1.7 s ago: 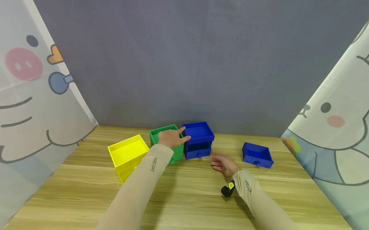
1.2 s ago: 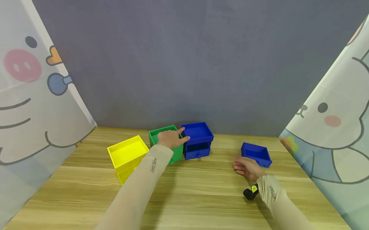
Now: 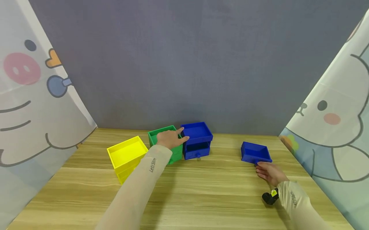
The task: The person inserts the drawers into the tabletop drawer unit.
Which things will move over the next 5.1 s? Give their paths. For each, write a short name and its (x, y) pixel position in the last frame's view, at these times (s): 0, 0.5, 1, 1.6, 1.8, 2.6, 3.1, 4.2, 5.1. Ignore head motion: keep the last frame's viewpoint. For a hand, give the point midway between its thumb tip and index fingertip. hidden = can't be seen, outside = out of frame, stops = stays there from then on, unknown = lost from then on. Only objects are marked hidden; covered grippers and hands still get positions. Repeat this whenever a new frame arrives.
blue plastic drawer with knob: (256, 154) (256, 154) (255, 153) (253, 153) (252, 154) (237, 152) (227, 154) (206, 156) (205, 154)
right hand: (260, 167) (259, 166) (256, 164) (254, 162) (254, 162) (240, 166) (231, 169) (211, 170) (207, 168)

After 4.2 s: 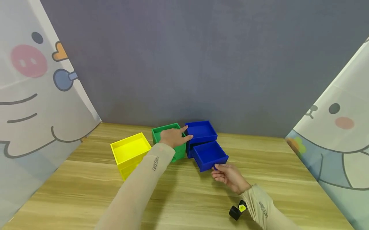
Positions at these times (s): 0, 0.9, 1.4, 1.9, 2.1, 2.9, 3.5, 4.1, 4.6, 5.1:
blue plastic drawer with knob: (210, 156) (209, 154) (206, 154) (206, 154) (206, 153) (205, 154) (206, 153) (206, 151) (204, 149) (204, 148)
right hand: (214, 171) (210, 168) (207, 168) (208, 167) (207, 166) (204, 167) (207, 166) (206, 162) (204, 160) (204, 157)

